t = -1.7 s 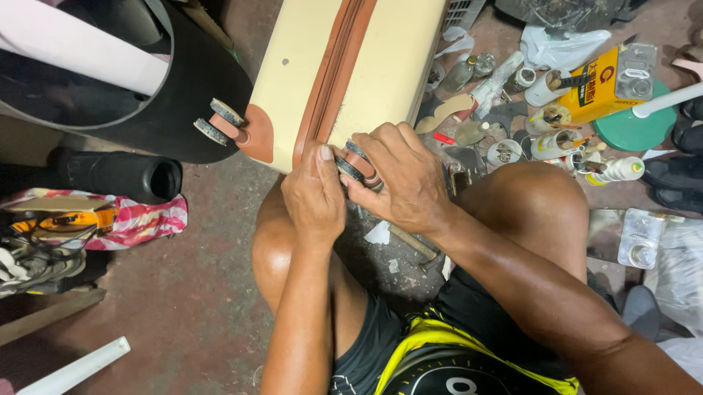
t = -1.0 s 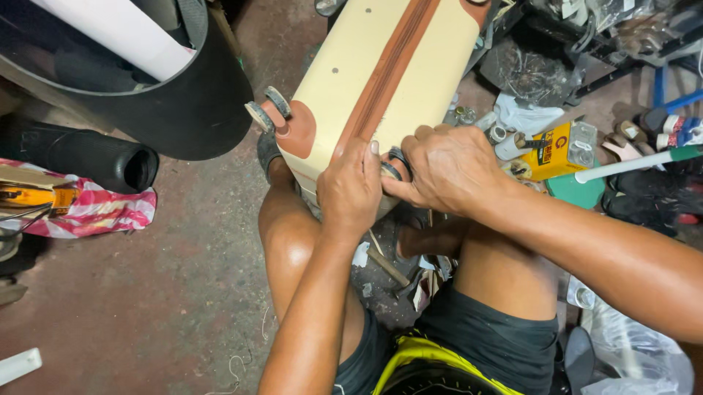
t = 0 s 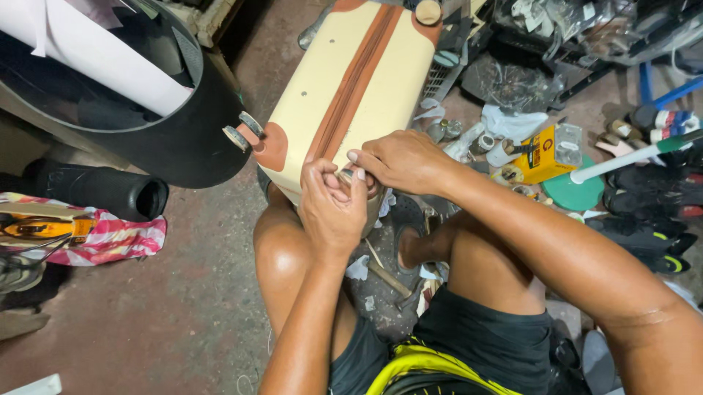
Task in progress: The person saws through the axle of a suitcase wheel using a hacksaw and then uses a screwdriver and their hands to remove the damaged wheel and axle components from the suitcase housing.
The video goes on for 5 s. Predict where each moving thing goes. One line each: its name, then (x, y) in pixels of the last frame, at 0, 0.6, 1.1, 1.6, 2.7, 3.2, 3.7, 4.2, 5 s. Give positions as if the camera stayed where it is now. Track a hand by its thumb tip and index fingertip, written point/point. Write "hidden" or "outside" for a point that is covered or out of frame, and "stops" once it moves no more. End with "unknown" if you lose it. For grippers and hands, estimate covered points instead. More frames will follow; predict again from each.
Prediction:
cream suitcase with brown trim: (347, 99) (347, 105) (343, 103) (342, 108) (368, 100) (372, 103) (364, 108) (360, 118) (359, 120)
left hand: (358, 176)/(333, 171) (351, 162)/(344, 161) (335, 162)/(345, 164) (350, 163)/(346, 163) (322, 150)/(341, 149) (330, 140)/(344, 157) (327, 162)/(342, 148) (338, 148)/(347, 146) (337, 157)/(337, 152)
right hand: (351, 155)/(369, 173) (359, 158)/(372, 174) (367, 168)/(383, 172) (364, 156)/(372, 180) (353, 217)/(366, 186) (358, 211)/(373, 187) (362, 182)/(373, 177) (355, 178)/(361, 180) (468, 275)/(472, 278)

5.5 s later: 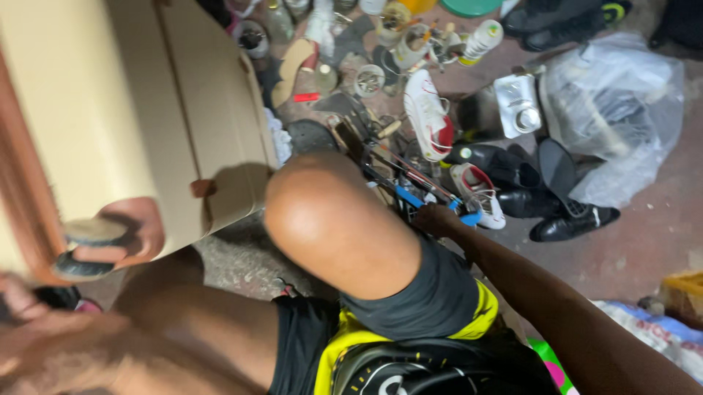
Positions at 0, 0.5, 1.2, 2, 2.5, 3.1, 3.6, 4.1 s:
cream suitcase with brown trim: (121, 126) (105, 134) (79, 147) (31, 170) (28, 159) (32, 167) (5, 149) outside
black and tan double caster wheel: (93, 248) (100, 239) (109, 226) (110, 220) (109, 215) (105, 222) (89, 205) (66, 190)
blue hacksaw: (404, 187) (402, 187) (421, 188) (374, 76) (120, 219) (133, 207) outside outside
right hand: (422, 227)/(422, 225) (434, 223)/(441, 216) (452, 236)/(452, 221) (480, 221)/(478, 241) (283, 301)/(298, 297) (288, 279)/(299, 277) (166, 280)/(201, 270) (177, 264)/(209, 262)

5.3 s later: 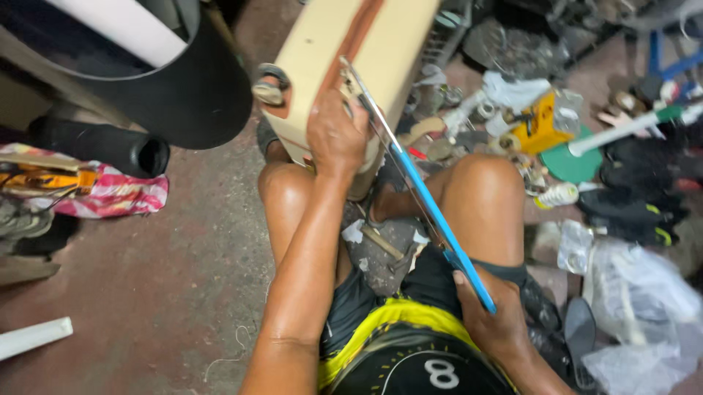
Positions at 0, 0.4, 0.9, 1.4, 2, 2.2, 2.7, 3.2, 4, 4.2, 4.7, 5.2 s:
cream suitcase with brown trim: (351, 66) (341, 63) (352, 66) (362, 70) (361, 65) (354, 67) (358, 64) (363, 59) (381, 46) (374, 35) (348, 38) (371, 46)
black and tan double caster wheel: (354, 97) (346, 90) (360, 96) (364, 107) (366, 102) (363, 97) (371, 88) (372, 86) (375, 96) (383, 94) (349, 96) (365, 107)
blue hacksaw: (409, 181) (407, 171) (413, 169) (409, 176) (355, 50) (409, 159) (422, 167) (416, 156) (405, 131) (432, 150) (401, 150) (536, 61)
left hand: (350, 99)/(340, 99) (353, 98)/(344, 100) (359, 102)/(345, 99) (367, 99)/(355, 106) (371, 107)/(358, 107) (368, 106)/(357, 105) (374, 105)/(360, 99) (373, 101)/(357, 82) (387, 104)/(363, 74) (388, 99)/(371, 98) (366, 97)/(347, 93) (363, 92)/(352, 93)
right hand: (443, 240)/(442, 243) (450, 246)/(448, 250) (444, 242)/(440, 244) (444, 247)/(445, 261) (400, 152)/(407, 164) (450, 251)/(443, 253) (458, 261)/(456, 268) (458, 261)/(452, 248) (424, 183)/(423, 183) (378, 132)/(378, 135) (411, 197)/(412, 204) (545, 198)/(536, 209)

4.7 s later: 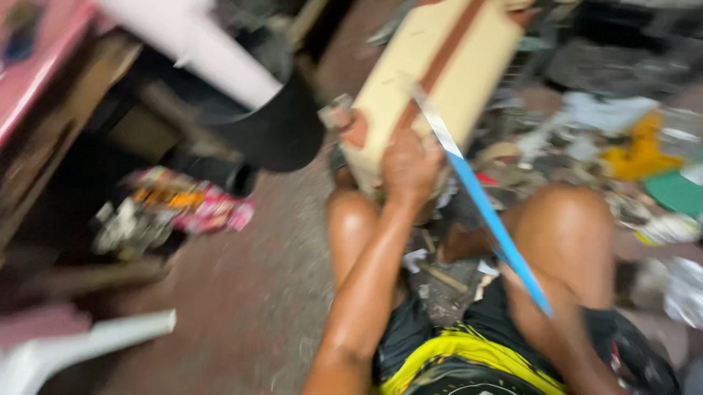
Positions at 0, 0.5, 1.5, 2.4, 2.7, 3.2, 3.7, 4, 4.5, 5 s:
cream suitcase with brown trim: (434, 88) (454, 95) (461, 105) (457, 104) (458, 103) (454, 101) (455, 110) (451, 108) (452, 108) (457, 106)
black and tan double caster wheel: (428, 137) (442, 148) (447, 160) (450, 169) (454, 163) (451, 154) (447, 171) (449, 163) (448, 163) (454, 159)
blue hacksaw: (472, 189) (626, 115) hidden hidden (517, 237) stops
left hand: (444, 139)/(427, 134) (441, 134)/(431, 134) (434, 118)/(450, 133) (433, 123)/(442, 148) (429, 128)/(446, 135) (440, 123)/(451, 131) (432, 124)/(449, 133) (429, 117)/(444, 141) (437, 119)/(451, 131) (439, 117)/(454, 125)
right hand: (478, 234)/(479, 242) (634, 256)/(624, 268) (594, 352)/(594, 359) (446, 193)/(458, 156) (464, 158)/(463, 149) (453, 155)/(456, 156) (458, 164)/(443, 166) (454, 161)/(446, 161) (449, 151)/(462, 157) (452, 147)/(462, 146)

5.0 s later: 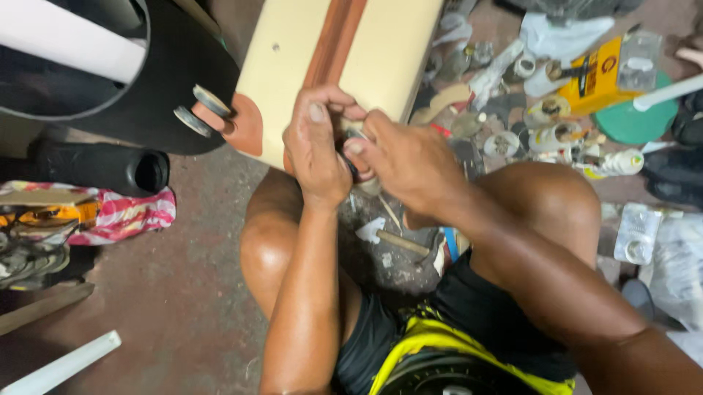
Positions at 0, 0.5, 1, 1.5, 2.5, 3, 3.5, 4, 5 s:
left hand: (310, 97)/(342, 95) (309, 96)/(342, 109) (305, 103)/(339, 99) (314, 113)/(354, 103) (306, 104)/(342, 111) (329, 123)/(358, 106) (301, 118)/(344, 121) (305, 117)/(343, 115) (318, 110)/(346, 124)
right hand: (346, 134)/(364, 122) (361, 181)/(365, 129) (352, 137)/(378, 134) (363, 152)/(371, 134) (356, 183)/(365, 132) (354, 131)/(362, 135) (354, 190)/(362, 134) (353, 168)/(367, 140) (354, 192)/(368, 145)

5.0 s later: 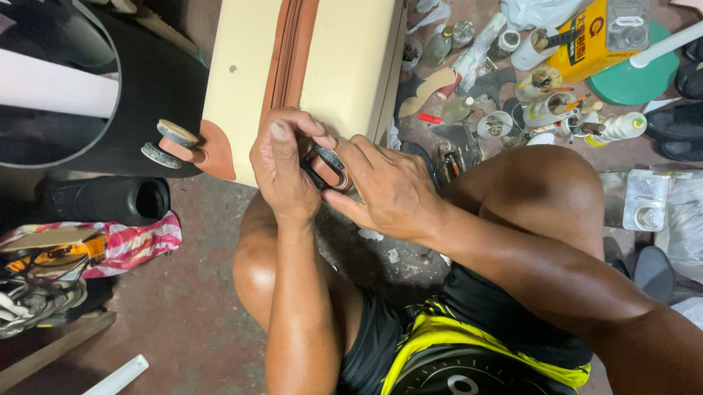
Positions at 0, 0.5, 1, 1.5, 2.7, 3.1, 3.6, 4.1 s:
black and tan double caster wheel: (324, 168) (319, 165) (323, 156) (324, 167) (318, 165) (313, 163) (314, 151) (318, 161)
left hand: (273, 127)/(310, 134) (264, 145)/(306, 129) (295, 164)/(326, 96) (263, 132)/(313, 116) (267, 162)/(314, 116) (242, 129)/(297, 119) (248, 140)/(300, 121) (247, 147)/(302, 113)
right hand: (331, 200)/(337, 151) (333, 191)/(347, 155) (334, 164)/(344, 158) (325, 204)/(331, 138) (322, 168)/(325, 132) (322, 195)/(326, 146) (315, 174)/(334, 149) (325, 167)/(329, 147)

